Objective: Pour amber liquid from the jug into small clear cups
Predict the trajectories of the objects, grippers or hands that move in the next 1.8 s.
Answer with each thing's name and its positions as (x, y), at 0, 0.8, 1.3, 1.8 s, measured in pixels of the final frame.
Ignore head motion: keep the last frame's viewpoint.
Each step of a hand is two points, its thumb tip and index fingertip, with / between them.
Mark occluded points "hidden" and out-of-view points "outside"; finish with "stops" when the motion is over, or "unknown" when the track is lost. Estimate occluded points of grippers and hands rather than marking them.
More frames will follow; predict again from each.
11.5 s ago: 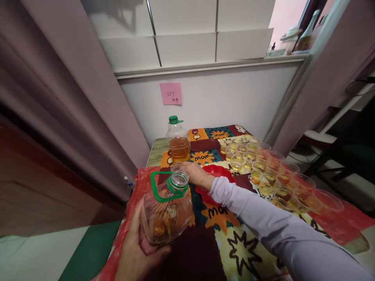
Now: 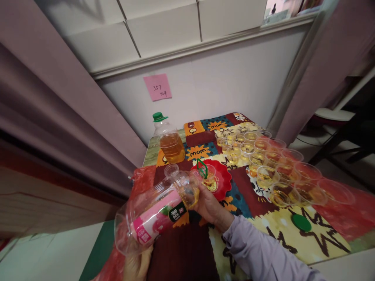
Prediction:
clear jug with pink label and green handle: (159, 212) (169, 208) (158, 206) (162, 203)
right hand: (195, 182)/(185, 183) (195, 184)/(191, 175) (161, 208)/(166, 187) (204, 179)/(205, 163)

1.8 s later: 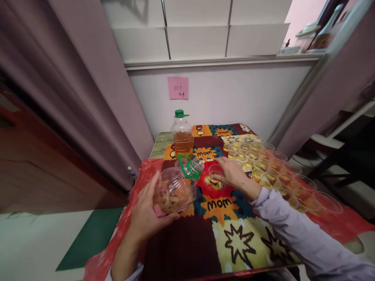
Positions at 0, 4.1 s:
clear jug with pink label and green handle: (176, 188) (185, 193)
small clear plastic cup: (216, 176) (248, 169)
left hand: (177, 210)/(158, 173) (186, 213)/(167, 178)
right hand: (212, 175)/(214, 161) (199, 209)/(199, 176)

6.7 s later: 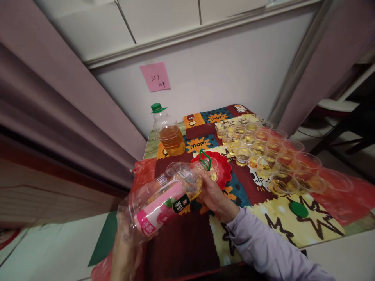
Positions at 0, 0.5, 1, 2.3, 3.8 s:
clear jug with pink label and green handle: (162, 205) (162, 203) (162, 203) (163, 204) (155, 210)
right hand: (199, 170)/(190, 171) (199, 170)/(190, 171) (199, 170)/(190, 173) (198, 170)/(189, 172) (158, 211)/(166, 186)

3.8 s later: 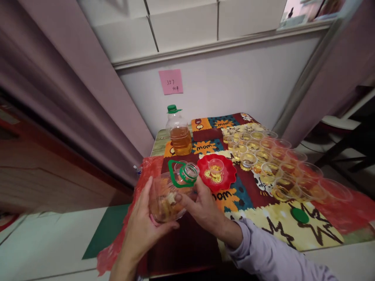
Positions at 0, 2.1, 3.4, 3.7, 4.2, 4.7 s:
clear jug with pink label and green handle: (171, 196) (163, 194) (162, 202) (159, 202) (166, 194) (176, 191)
small clear plastic cup: (216, 170) (255, 171) (253, 174) stops
small clear plastic cup: (180, 169) (180, 169) (182, 168) (192, 158) (214, 169) (214, 169)
right hand: (174, 196)/(179, 177) (251, 178)/(251, 158) (185, 175)/(185, 175) (196, 165)/(195, 167) (217, 172)/(214, 163) (185, 200)/(184, 178)

